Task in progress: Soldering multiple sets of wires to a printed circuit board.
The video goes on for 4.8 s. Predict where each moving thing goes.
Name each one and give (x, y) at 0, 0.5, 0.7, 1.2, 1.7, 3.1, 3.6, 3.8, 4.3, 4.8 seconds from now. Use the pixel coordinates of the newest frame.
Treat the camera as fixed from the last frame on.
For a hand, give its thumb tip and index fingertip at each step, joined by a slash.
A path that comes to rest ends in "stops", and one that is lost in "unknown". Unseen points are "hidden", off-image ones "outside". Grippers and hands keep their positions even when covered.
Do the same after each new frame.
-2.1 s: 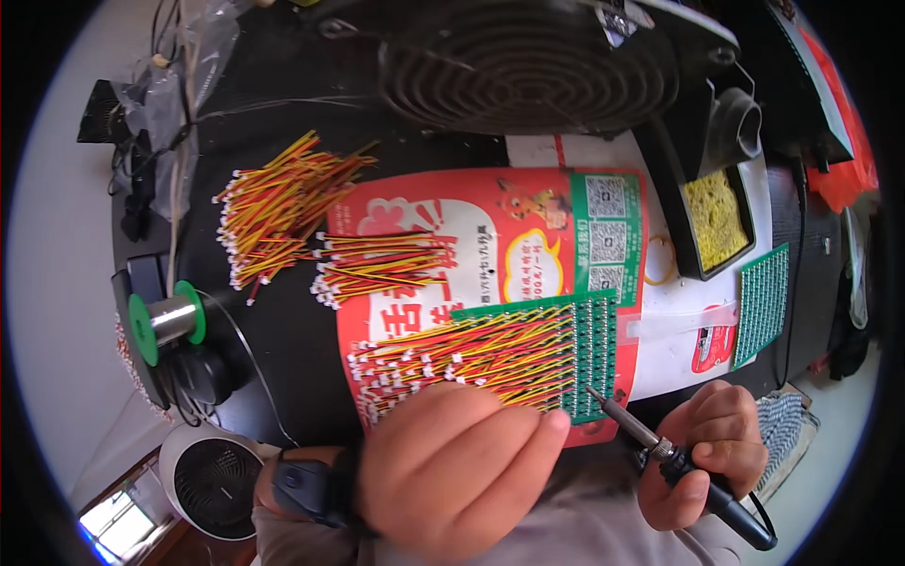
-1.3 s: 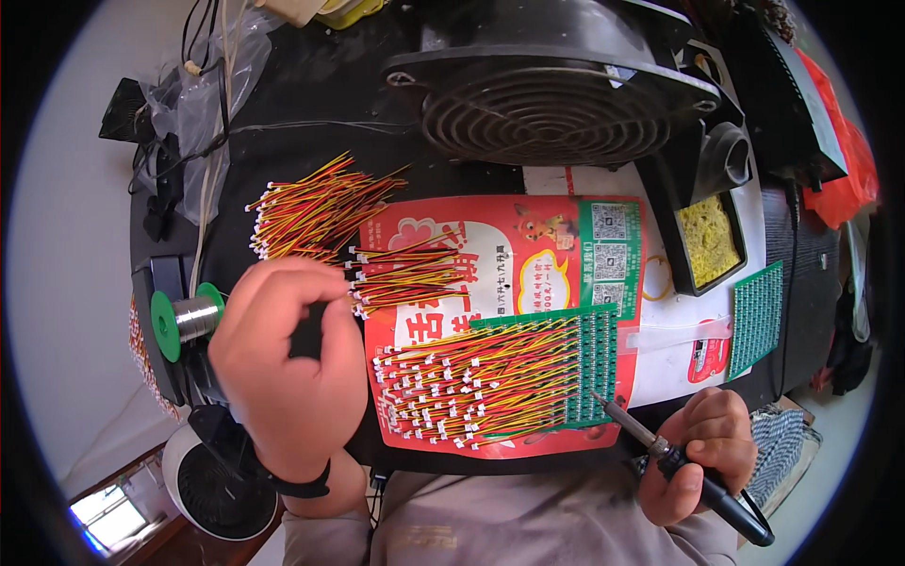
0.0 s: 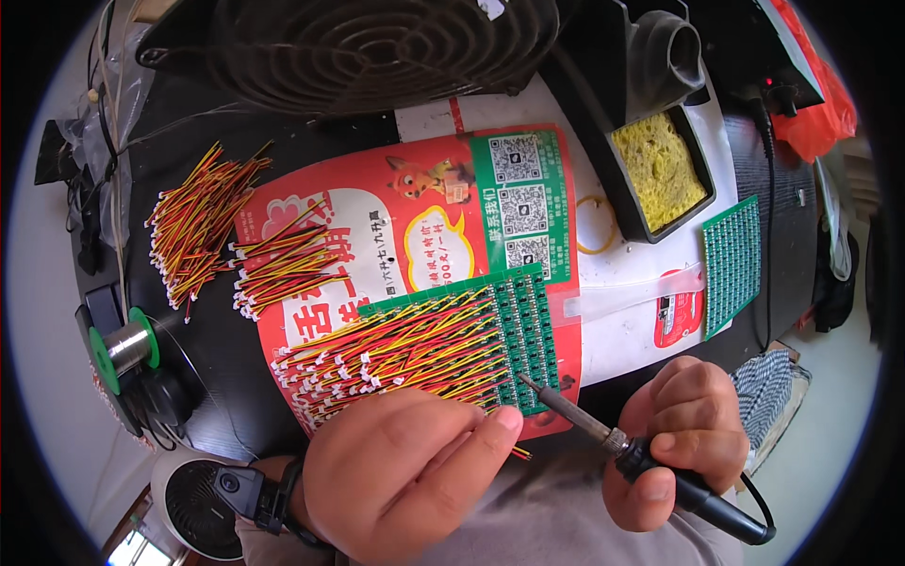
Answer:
soldering iron with black handle: (631, 453) (623, 451) (617, 454) (610, 451) (619, 454) (619, 462) (613, 455) (610, 454) (622, 457) (631, 456)
red, yellow and black wire set with white plug: (474, 432) (464, 397) (461, 394) (461, 390) (461, 389) (465, 398) (464, 396) (464, 395) (465, 391) hidden
left hand: (457, 424)/(491, 416) (474, 419)/(501, 401) (472, 416)/(493, 395) (474, 410)/(497, 389) stops
right hand: (634, 486)/(662, 444) (626, 483)/(653, 448) (618, 484)/(646, 449) (602, 478)/(635, 443) (617, 480)/(648, 447) (619, 492)/(648, 458) (593, 475)/(625, 452) (590, 474)/(622, 452) (620, 483)/(656, 452) (639, 476)/(662, 446)

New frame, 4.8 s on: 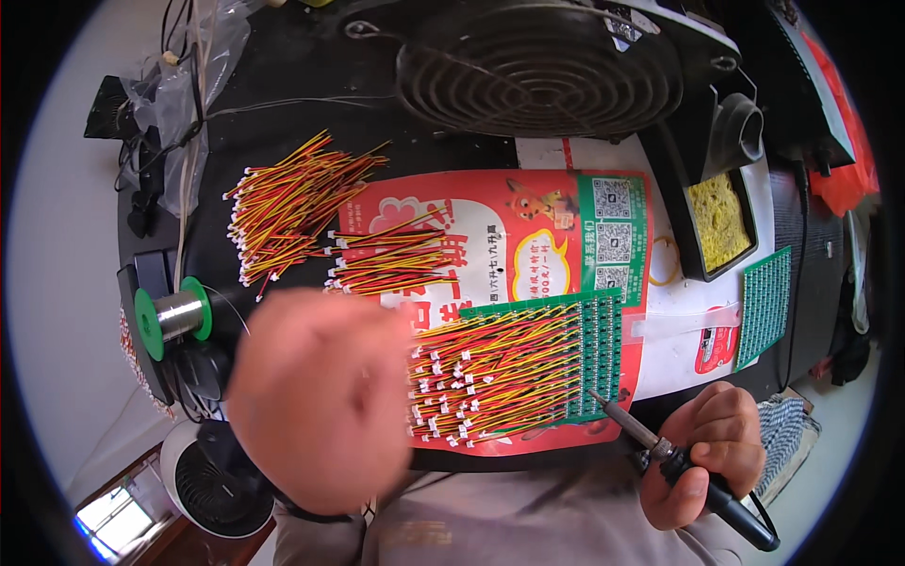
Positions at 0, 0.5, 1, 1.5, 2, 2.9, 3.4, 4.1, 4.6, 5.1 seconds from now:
soldering iron with black handle: (672, 458) (672, 458) (674, 457) (669, 458) (672, 459) (660, 460) stops
red, yellow and black wire set with white plug: hidden (391, 283) (442, 347) (482, 385) (558, 464) (541, 404) stops
left hand: (385, 334)/(391, 314) (344, 298)/(348, 288) (432, 371)/(410, 283) (497, 406)/(504, 388) (518, 444)/(551, 438) (546, 423)/(574, 411) (542, 422)/(566, 404) (540, 424)/(568, 406) (550, 420)/(572, 405) (545, 417)/(566, 403)
right hand: (678, 475)/(697, 452) (681, 477)/(697, 453) (682, 477)/(698, 453) (676, 479)/(695, 452) (674, 480)/(696, 454) (661, 477)/(684, 456) (654, 483)/(681, 461) (661, 485)/(687, 463) (654, 476)/(680, 457) (660, 484)/(684, 463)

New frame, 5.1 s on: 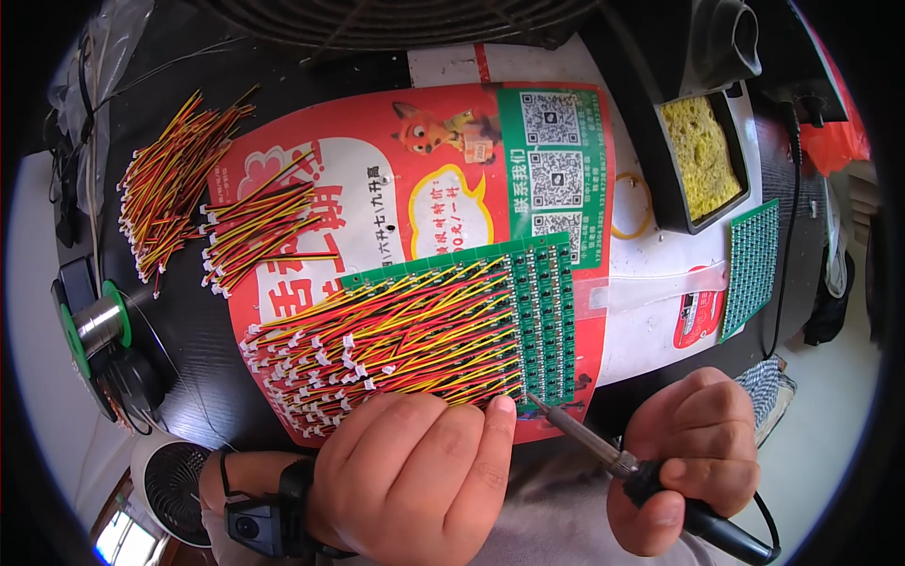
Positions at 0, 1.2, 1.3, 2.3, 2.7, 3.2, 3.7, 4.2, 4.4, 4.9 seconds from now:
soldering iron with black handle: (638, 475) (633, 471) (635, 471) (643, 473) (636, 471) (649, 479) (635, 474) (650, 475) (657, 471) (654, 467)
red, yellow and black wire set with white plug: (477, 403) (477, 399) (477, 399) (481, 399) (481, 401) (482, 401) (481, 399) (481, 394) (498, 393) hidden
left hand: (487, 415)/(510, 401) (486, 413)/(517, 396) (485, 414)/(517, 395) (487, 411)/(513, 393) (487, 416)/(515, 398) (483, 417)/(515, 400) (481, 415)/(511, 395) (482, 412)/(501, 400) (490, 418)/(510, 404) (196, 247)/(192, 218)
right hand: (640, 505)/(669, 470) (637, 495)/(668, 464) (640, 497)/(670, 466) (648, 496)/(673, 464) (645, 494)/(669, 463) (656, 500)/(679, 470) (642, 497)/(669, 465) (666, 502)/(686, 465) (675, 493)/(691, 459) (672, 495)/(688, 452)

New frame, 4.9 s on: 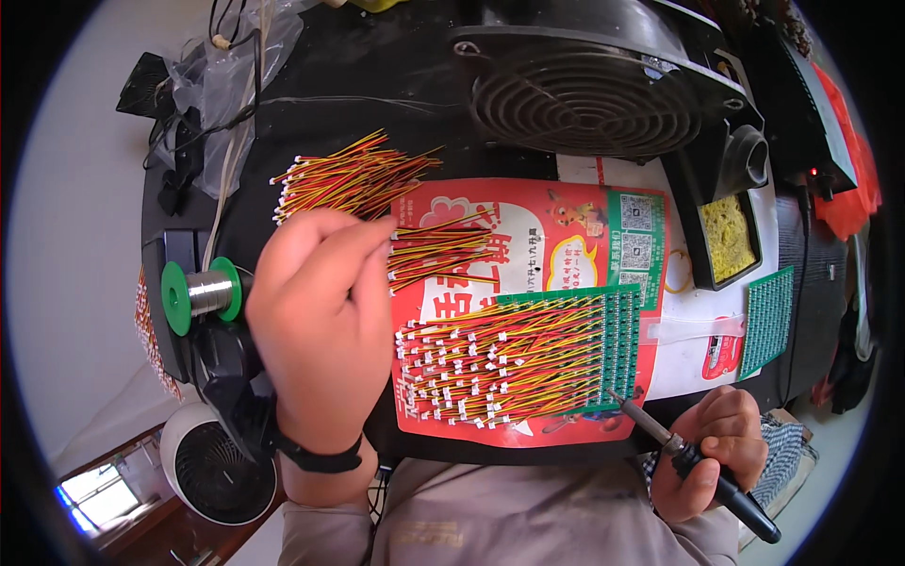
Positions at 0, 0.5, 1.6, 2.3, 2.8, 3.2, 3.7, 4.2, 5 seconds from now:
red, yellow and black wire set with white plug: (440, 225) (431, 205) (592, 447) (565, 404) (565, 402) (565, 403) (565, 403) (566, 401) (565, 408)
left hand: (378, 247)/(385, 225) (384, 239)/(392, 221) (570, 427)/(590, 421) (565, 419)/(587, 406) (563, 417)/(593, 402) (562, 420)/(590, 403) (558, 420)/(583, 404) (562, 418)/(589, 404) (571, 422)/(591, 408)
right hand: (695, 472)/(708, 446) (693, 463)/(706, 445) (695, 479)/(717, 442) (677, 480)/(694, 459) (674, 476)/(693, 458) (670, 470)/(689, 452) (669, 473)/(688, 456) (679, 476)/(696, 458) (671, 471)/(690, 452)

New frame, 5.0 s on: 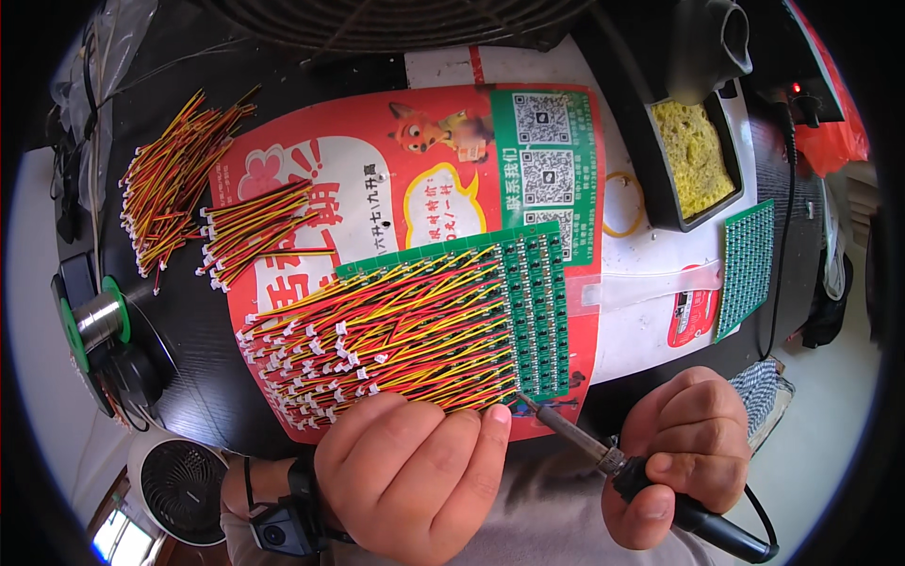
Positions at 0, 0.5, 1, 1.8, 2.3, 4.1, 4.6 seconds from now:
soldering iron with black handle: (626, 473) (637, 477) (629, 473) (624, 471) (635, 474) (728, 373) (708, 362)
right hand: (630, 497)/(657, 462) (639, 501)/(663, 467) (636, 500)/(661, 468) (622, 496)/(650, 467) (636, 504)/(665, 471) (667, 489)/(743, 393) (633, 438)/(724, 380)

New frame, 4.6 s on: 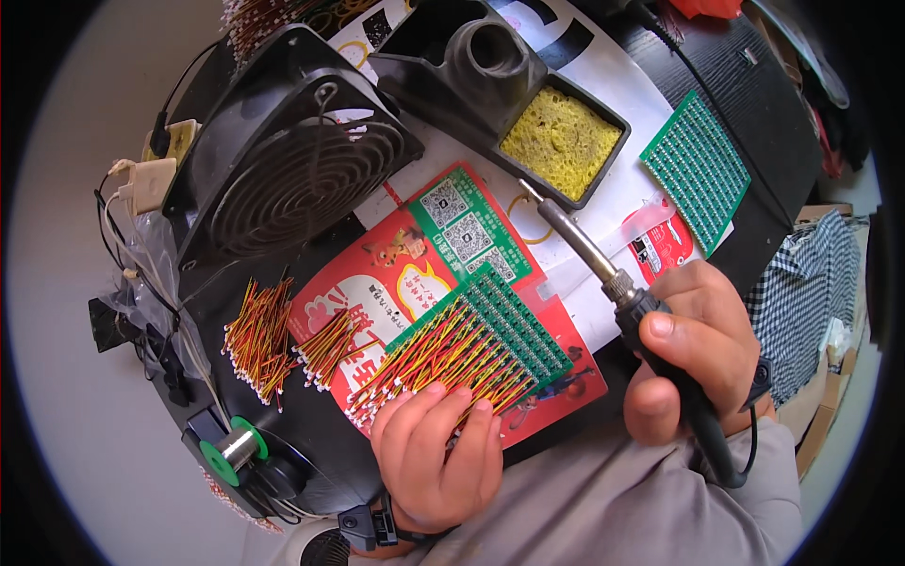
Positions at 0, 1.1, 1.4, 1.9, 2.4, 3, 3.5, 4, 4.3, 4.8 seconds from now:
soldering iron with black handle: (632, 306) (640, 325) (636, 329) (642, 331) (643, 341) (636, 346) (636, 340) (635, 345) stops
left hand: (488, 422)/(488, 408) (492, 424)/(490, 406) (490, 422)/(487, 407) (497, 428)/(492, 409) (495, 427)/(489, 409) (495, 427)/(489, 409) (496, 428)/(491, 409) (494, 429)/(489, 411) (476, 433)/(464, 412) (520, 406)/(452, 348)
right hand: (603, 389)/(638, 318) (612, 424)/(645, 345) (610, 430)/(636, 351) (615, 438)/(642, 350) (619, 443)/(643, 366) (616, 443)/(634, 371) (612, 434)/(636, 360) (612, 438)/(636, 364) (610, 430)/(635, 364) (617, 422)/(639, 367)

